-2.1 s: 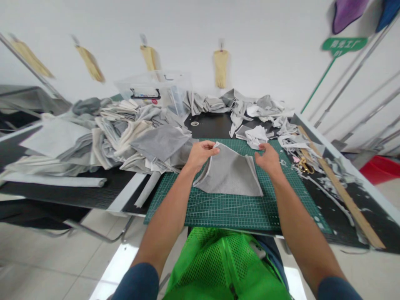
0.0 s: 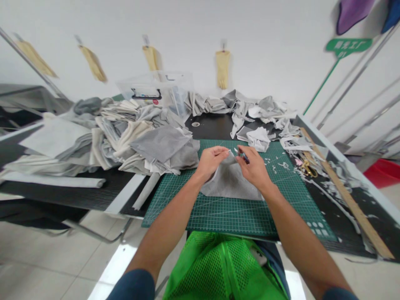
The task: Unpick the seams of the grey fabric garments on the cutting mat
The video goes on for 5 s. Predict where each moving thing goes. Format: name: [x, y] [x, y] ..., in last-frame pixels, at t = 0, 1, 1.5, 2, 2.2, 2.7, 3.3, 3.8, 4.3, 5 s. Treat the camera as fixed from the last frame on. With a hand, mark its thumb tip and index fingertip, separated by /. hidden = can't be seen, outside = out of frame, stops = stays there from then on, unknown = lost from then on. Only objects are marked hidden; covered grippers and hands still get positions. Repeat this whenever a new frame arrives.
small dark thread snips: [242, 155] [240, 158] [238, 157] [239, 157] [250, 158] [247, 160] [249, 156] [244, 159] [242, 160] [241, 161]
left hand: [231, 154]/[230, 152] [233, 156]/[235, 156] [235, 157]/[237, 158] [235, 157]/[236, 156] [234, 158]/[233, 154] [232, 161]/[233, 152] [235, 160]/[233, 158] [233, 156]/[231, 156] [232, 159]/[234, 157] [233, 159]/[234, 158]
right hand: [238, 158]/[236, 148] [236, 159]/[233, 149] [237, 159]/[231, 151] [237, 158]/[233, 153] [241, 154]/[240, 150] [235, 159]/[235, 158] [240, 156]/[241, 151] [236, 160]/[234, 154] [234, 161]/[232, 155] [235, 161]/[232, 158]

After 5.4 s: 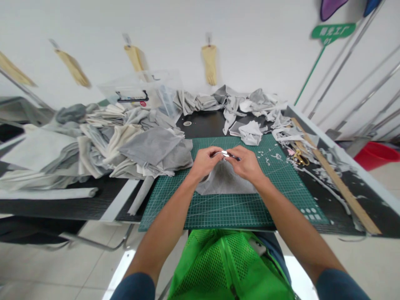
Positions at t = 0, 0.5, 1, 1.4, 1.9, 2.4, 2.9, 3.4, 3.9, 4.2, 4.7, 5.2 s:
small dark thread snips: [232, 156] [232, 156] [234, 154] [236, 157] [237, 157] [236, 157] [242, 157] [234, 156] [239, 155] [233, 157] [238, 154] [238, 156]
left hand: [223, 156]/[225, 155] [225, 155]/[225, 155] [225, 155]/[225, 155] [224, 154]/[223, 149] [212, 147]/[216, 154] [226, 162]/[223, 165] [203, 152]/[204, 152] [222, 163]/[227, 146] [226, 157]/[219, 165] [222, 155]/[223, 156] [225, 155]/[222, 160] [227, 155]/[225, 161]
right hand: [226, 158]/[223, 155] [226, 157]/[222, 155] [228, 154]/[225, 154] [224, 159]/[225, 154] [228, 156]/[229, 162] [226, 158]/[226, 160] [237, 161]/[241, 163] [230, 160]/[228, 152] [231, 155]/[228, 147] [222, 163]/[226, 146] [227, 156]/[227, 149] [224, 159]/[226, 156]

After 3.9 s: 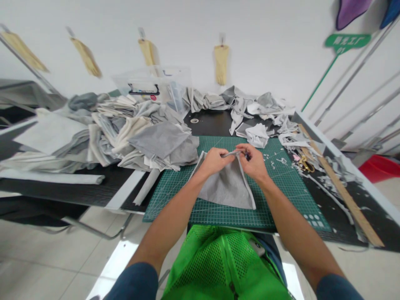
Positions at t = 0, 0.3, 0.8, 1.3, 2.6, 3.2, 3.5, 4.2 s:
left hand: [234, 156]/[226, 163] [230, 154]/[231, 155] [233, 154]/[230, 159] [236, 154]/[232, 160] [232, 156]/[228, 150] [235, 156]/[229, 150] [234, 155]/[230, 149] [236, 153]/[235, 153]
right hand: [239, 155]/[236, 147] [230, 162]/[234, 145] [236, 155]/[235, 148] [232, 158]/[234, 155] [231, 158]/[232, 154] [234, 155]/[234, 157] [232, 155]/[232, 154] [236, 152]/[238, 151]

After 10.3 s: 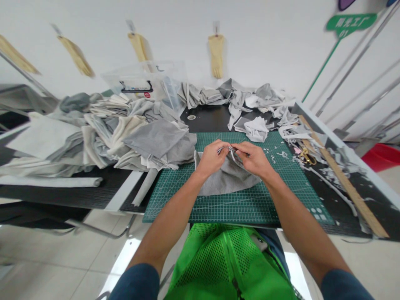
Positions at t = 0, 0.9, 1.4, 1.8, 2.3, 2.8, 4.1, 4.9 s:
grey fabric piece: [227, 177] [227, 176] [227, 176] [227, 176] [227, 175] [227, 176] [229, 172] [226, 158]
small dark thread snips: [239, 150] [241, 152] [239, 150] [243, 148] [242, 149] [240, 150] [251, 144] [254, 143]
left hand: [228, 148]/[233, 148] [230, 148]/[231, 149] [230, 148]/[231, 149] [230, 147]/[230, 148] [230, 145]/[231, 146] [231, 147]/[233, 149] [220, 166]/[213, 166] [215, 144]/[215, 142]
right hand: [236, 152]/[228, 148] [237, 151]/[230, 144] [237, 151]/[230, 146] [239, 148]/[233, 142] [238, 151]/[231, 144] [237, 151]/[230, 146] [242, 145]/[243, 150] [243, 143]/[246, 141]

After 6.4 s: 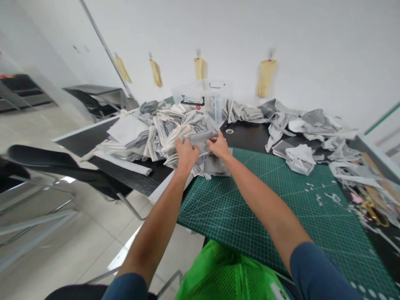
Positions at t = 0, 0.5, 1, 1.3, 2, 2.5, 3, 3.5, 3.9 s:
grey fabric piece: [202, 142] [210, 142] [203, 145] stops
white and grey fabric piece: [301, 158] [301, 158] [301, 158] [301, 158] [280, 168] [277, 178] [270, 171] [269, 194] [258, 204]
small dark thread snips: hidden hidden hidden hidden [273, 177] [298, 176] [296, 176] [292, 177] [285, 178]
left hand: [194, 147]/[190, 141] [202, 150]/[198, 142] [239, 159]/[237, 155] [252, 167]/[252, 165] [257, 166]/[259, 172] [272, 181]/[273, 176] [265, 169]/[263, 168] [260, 165]/[262, 166] [267, 183]/[262, 164]
right hand: [209, 143]/[214, 133] [224, 154]/[224, 145] [260, 174]/[259, 166] [286, 174]/[290, 168] [266, 180]/[267, 186] [290, 172]/[287, 177] [292, 172]/[286, 167] [289, 173]/[283, 168] [281, 175]/[275, 172]

